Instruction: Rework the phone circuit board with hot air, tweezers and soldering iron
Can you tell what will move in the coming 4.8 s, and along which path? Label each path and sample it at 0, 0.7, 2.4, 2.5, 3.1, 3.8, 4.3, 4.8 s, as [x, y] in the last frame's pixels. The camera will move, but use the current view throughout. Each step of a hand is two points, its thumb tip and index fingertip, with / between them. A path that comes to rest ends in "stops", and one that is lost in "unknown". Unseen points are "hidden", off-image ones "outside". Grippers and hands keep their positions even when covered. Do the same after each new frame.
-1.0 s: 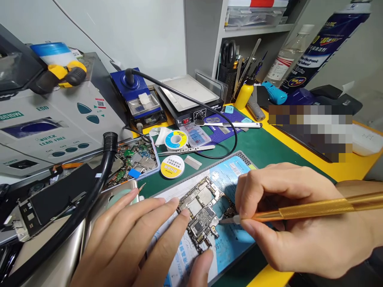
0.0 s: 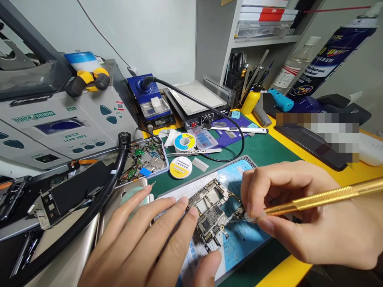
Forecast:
gold-handled precision knife: [317, 199] [316, 222] [240, 121] [228, 129] [213, 133] [227, 131] [220, 132] [218, 132]
phone circuit board: [212, 211] [213, 211] hidden [214, 216] [219, 228] [218, 229] [216, 227] [216, 223]
right hand: [250, 218]/[261, 227] [248, 249]/[262, 242] [236, 132]/[241, 131] [232, 138]/[232, 132] [220, 141]/[218, 131] [229, 119]/[226, 111] [225, 136]/[222, 126] [224, 129]/[222, 119]

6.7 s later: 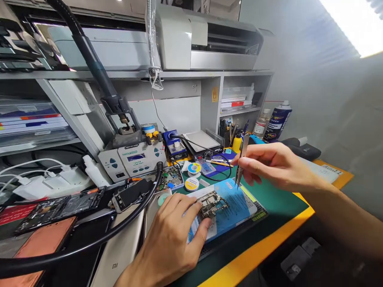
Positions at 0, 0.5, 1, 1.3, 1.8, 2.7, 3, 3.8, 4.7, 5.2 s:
silver metal tweezers: [242, 160] [235, 170] [243, 202] [240, 205] [237, 204] [224, 202] [223, 201] [223, 196] [224, 203] [223, 201]
phone circuit board: [211, 205] [212, 202] [210, 203] [209, 202] [209, 201] [209, 197] stops
left hand: [204, 218]/[205, 209] [199, 214]/[205, 205] [199, 215]/[203, 202] [199, 215]/[203, 202] [207, 215]/[205, 201] [200, 210]/[202, 201] [198, 209]/[202, 200] [199, 210]/[203, 201] [200, 212]/[204, 201] [201, 206]/[204, 200]
right hand: [235, 162]/[239, 173] [229, 188]/[229, 190] [236, 215]/[222, 206] [237, 212]/[228, 209] [232, 212]/[224, 210] [231, 216]/[225, 220] [215, 220]/[217, 209] [230, 207]/[224, 212] [227, 216]/[224, 224] [224, 208]/[224, 223]

